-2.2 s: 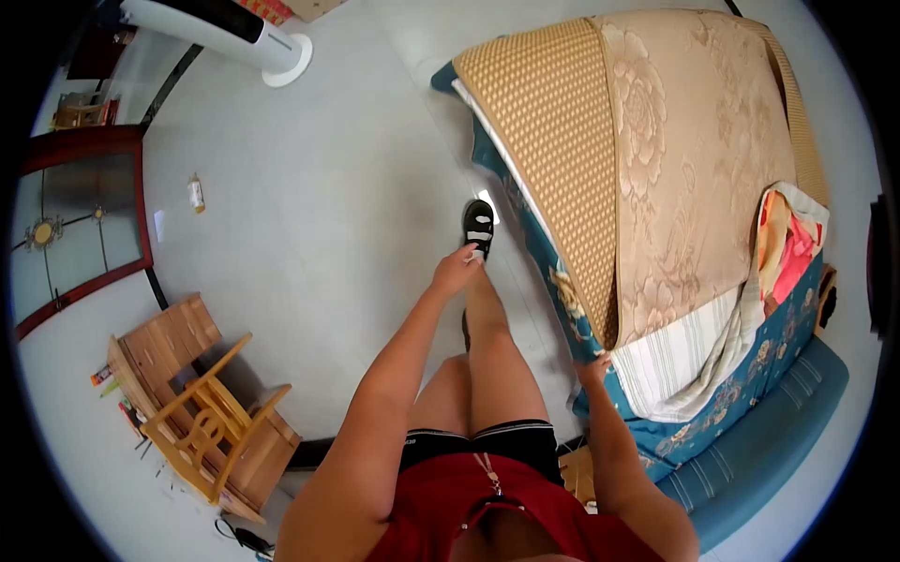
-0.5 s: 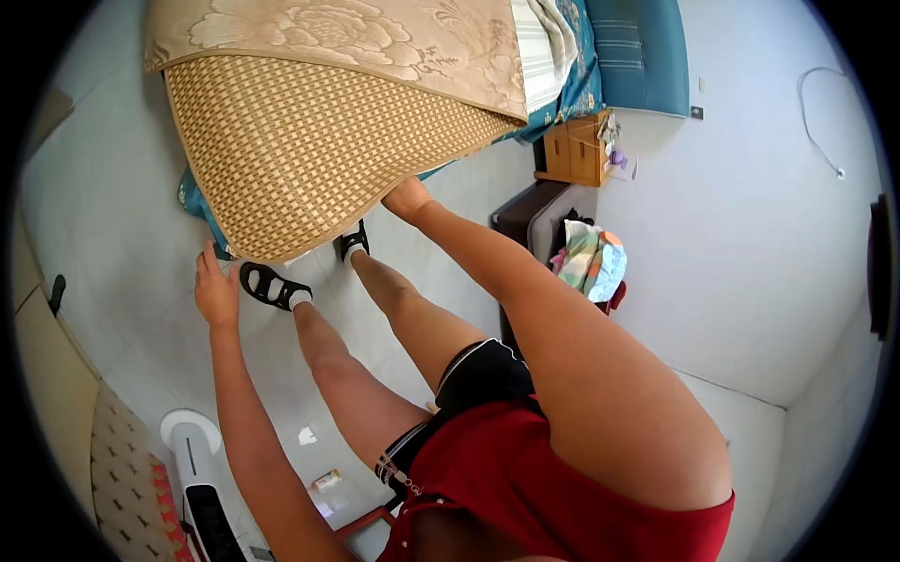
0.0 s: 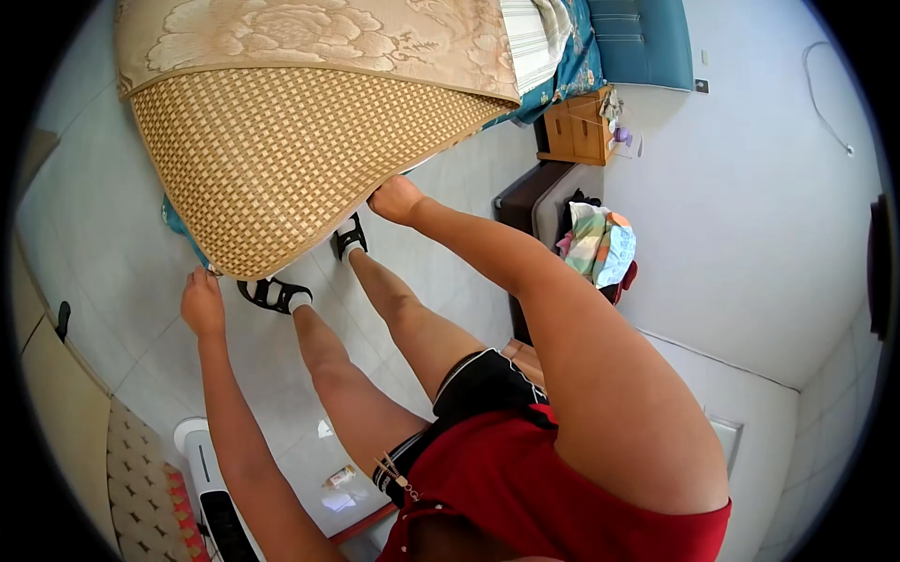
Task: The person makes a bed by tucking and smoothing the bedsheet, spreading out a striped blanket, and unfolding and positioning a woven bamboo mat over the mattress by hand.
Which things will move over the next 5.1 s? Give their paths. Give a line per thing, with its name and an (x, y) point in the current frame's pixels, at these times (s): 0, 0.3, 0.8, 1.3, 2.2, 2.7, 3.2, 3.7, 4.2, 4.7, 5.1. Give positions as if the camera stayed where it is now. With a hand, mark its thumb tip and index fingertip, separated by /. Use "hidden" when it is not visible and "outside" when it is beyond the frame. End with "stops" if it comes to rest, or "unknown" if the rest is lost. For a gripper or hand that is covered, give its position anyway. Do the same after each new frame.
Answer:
woven bamboo mat with beige floral backing: (309, 98) (311, 98) (306, 106) (306, 103) (315, 92) outside stops
teal floral bedsheet: (577, 67) (575, 68) (574, 76) (578, 82) (564, 89) (536, 47) (536, 47) (536, 47) (536, 47) (536, 47) (549, 54)
left hand: (211, 274)/(202, 275) (203, 260)/(209, 258) (204, 259)/(213, 260) (202, 282)/(212, 290) (175, 292)/(184, 301) (368, 143)/(366, 96) (376, 155)/(370, 91) (392, 151)/(365, 111) (574, 112)/(570, 107) (561, 73)/(564, 64) (560, 76)/(561, 63)
right hand: (381, 202)/(372, 195) (369, 195)/(357, 212) (350, 203)/(343, 217) (362, 189)/(352, 199) (329, 223)/(324, 241) (457, 129)/(479, 118) (485, 109)/(487, 100) (497, 127)/(489, 110) (530, 126)/(524, 126) (554, 99)/(539, 103) (551, 97)/(544, 101)

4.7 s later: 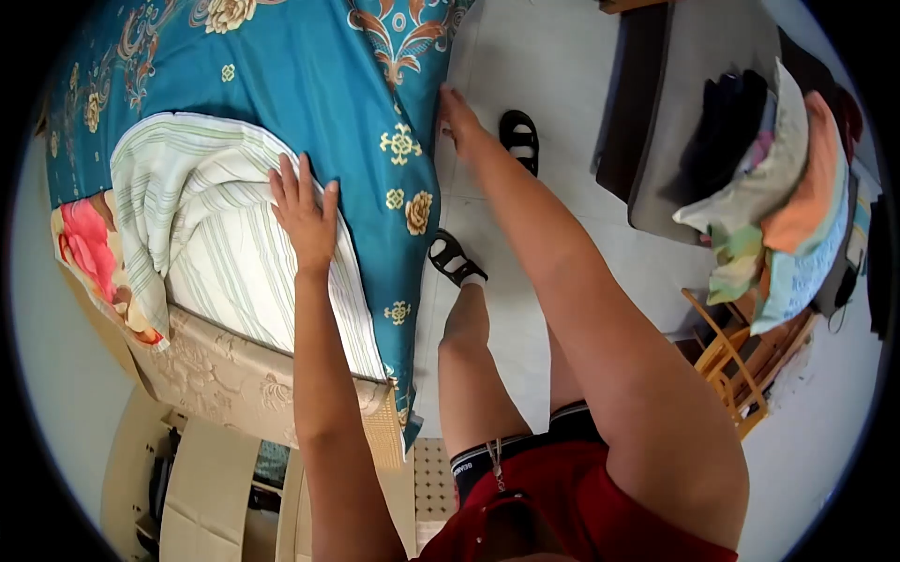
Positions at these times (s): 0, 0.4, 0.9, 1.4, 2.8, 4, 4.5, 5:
teal floral bedsheet: (288, 70) (305, 70) (323, 8) (323, 8) outside outside outside outside
left hand: (333, 184)/(304, 156) (345, 166)/(305, 143) (311, 17)/(271, 23) (304, 12)/(263, 21) outside outside outside outside
right hand: (442, 84)/(449, 92) (447, 48)/(456, 58) (500, 1)/outside outside outside unknown

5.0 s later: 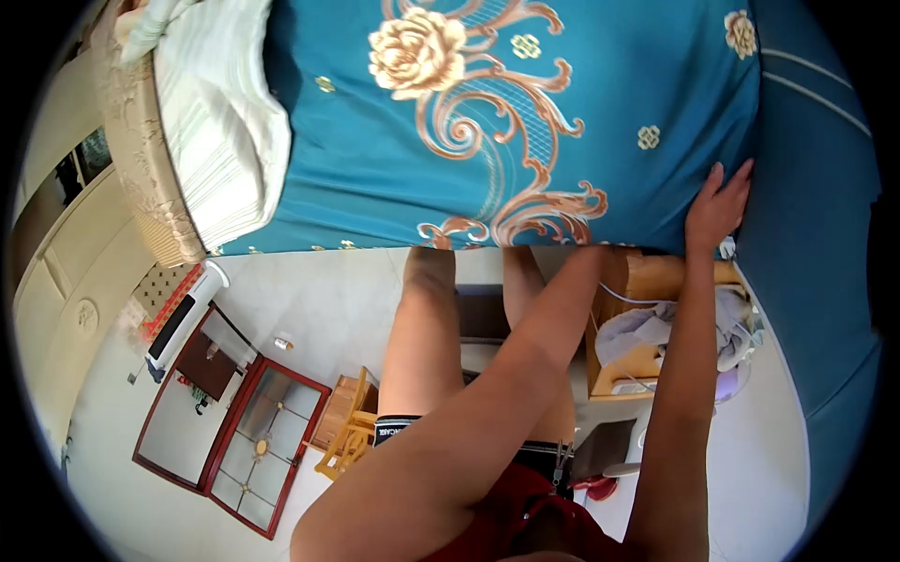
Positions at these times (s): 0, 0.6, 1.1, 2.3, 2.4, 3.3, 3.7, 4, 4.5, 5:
teal floral bedsheet: (485, 112) (299, 90) stops
white striped blanket with red floral underside: (218, 112) (218, 112) (218, 112) (255, 86) (254, 83) (261, 100) (265, 103) stops
left hand: (590, 207)/(600, 207) (427, 202)/(423, 186) (265, 67)/(241, 42) (288, 75)/(285, 62) (286, 78)/(282, 73) (227, 172)/(210, 155) (283, 106)/(276, 105) (248, 213)/(243, 216) (303, 296)/(289, 270) (294, 283)/(284, 268)
right hand: (719, 164)/(750, 159) (682, 104)/(707, 77) (542, 163)/(583, 114) (391, 3)/(404, 1) (392, 1)/outside outside (390, 1)/outside (394, 2)/outside (292, 85)/(305, 72) (249, 215)/(247, 212)

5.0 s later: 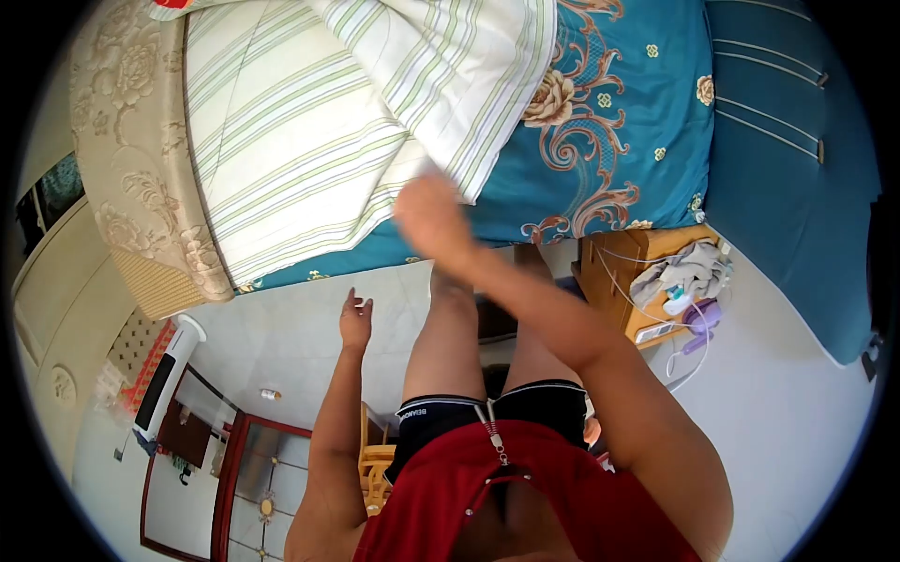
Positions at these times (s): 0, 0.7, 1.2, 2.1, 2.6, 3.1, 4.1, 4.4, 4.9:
white striped blanket with red floral underside: (359, 112) (359, 112) (354, 127) (361, 134) (358, 126) (403, 108) (403, 130) (420, 113) (427, 128)
left hand: (370, 302)/(352, 289) (325, 275)/(319, 277) (330, 224)/(323, 236) (342, 312)/(343, 319) (335, 320)/(333, 320) (314, 298)/(310, 293) (244, 269)/(244, 274) (316, 337)/(313, 345) (397, 205)/(391, 195)
right hand: (407, 214)/(407, 211) (414, 130)/(418, 117) (506, 46)/(545, 19) (509, 43)/(547, 12) (532, 13)/(557, 17) (694, 172)/(703, 171) (647, 162)/(653, 165) (662, 139)/(655, 147) (632, 137)/(660, 146)

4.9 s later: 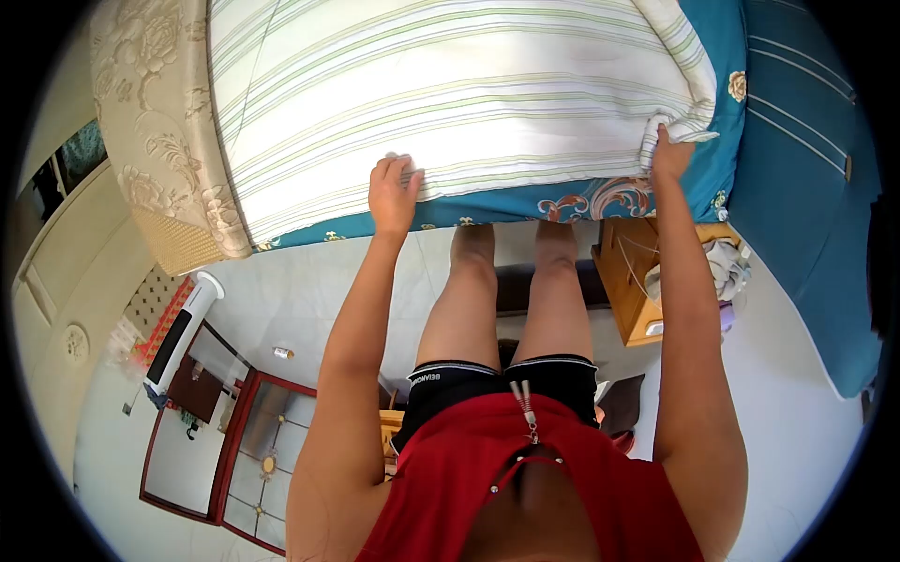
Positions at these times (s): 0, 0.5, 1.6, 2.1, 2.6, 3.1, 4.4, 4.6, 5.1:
white striped blanket with red floral underside: (450, 98) (468, 84) (527, 46) (411, 21) (551, 15) (534, 18) (649, 45) (598, 22) (586, 19)
left hand: (414, 172)/(407, 162) (391, 292)/(389, 293) (437, 199)/(434, 209) (430, 200)/(430, 203) (434, 200)/(430, 208) (436, 209)/(425, 218) outside outside (607, 194)/(628, 158)
right hand: (659, 124)/(687, 137) (662, 128)/(686, 134) (749, 158)/(746, 151) (521, 260)/(501, 254) (739, 196)/(733, 193) (721, 192)/(718, 192) (760, 222)/(758, 214) (740, 195)/(744, 188) (728, 141)/(746, 128)

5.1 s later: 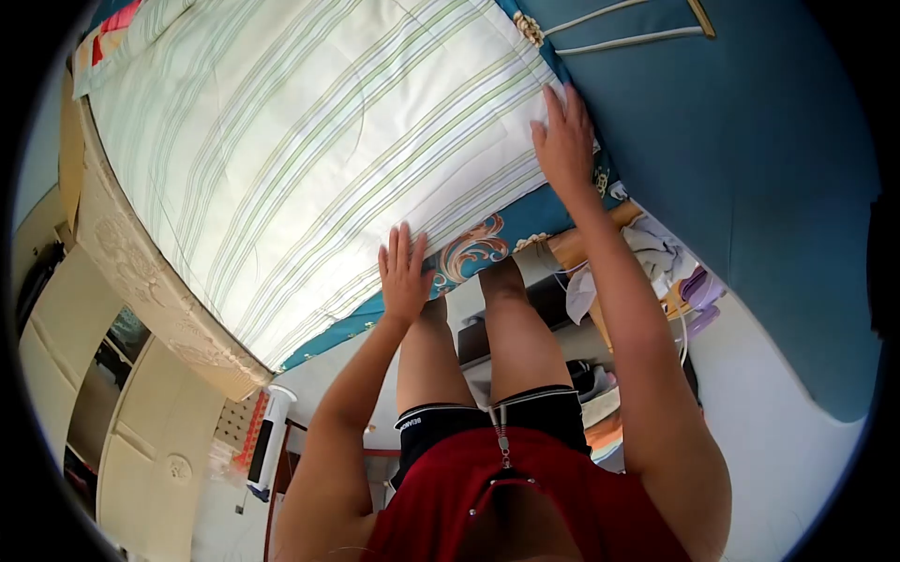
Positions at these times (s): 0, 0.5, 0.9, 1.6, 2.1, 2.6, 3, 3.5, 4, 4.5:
white striped blanket with red floral underside: (309, 155) (318, 172) (315, 171) (314, 189) (321, 174) (318, 184) (318, 184) (328, 171) (322, 189) (322, 189)
left hand: (431, 273)/(423, 235) (416, 261)/(399, 231) (419, 260)/(401, 231) (414, 278)/(403, 245) (411, 274)/(403, 238) (412, 274)/(405, 239) (412, 274)/(407, 240) (410, 271)/(404, 235) (412, 274)/(405, 241) (412, 290)/(403, 273)
right hand: (538, 123)/(550, 88) (499, 48)/(493, 16) (476, 39)/(480, 35) (533, 310)/(540, 300) (504, 31)/(499, 17) (521, 83)/(525, 84) (529, 104)/(524, 88) (506, 23)/(501, 16) (550, 266)/(547, 264) (542, 340)/(549, 327)

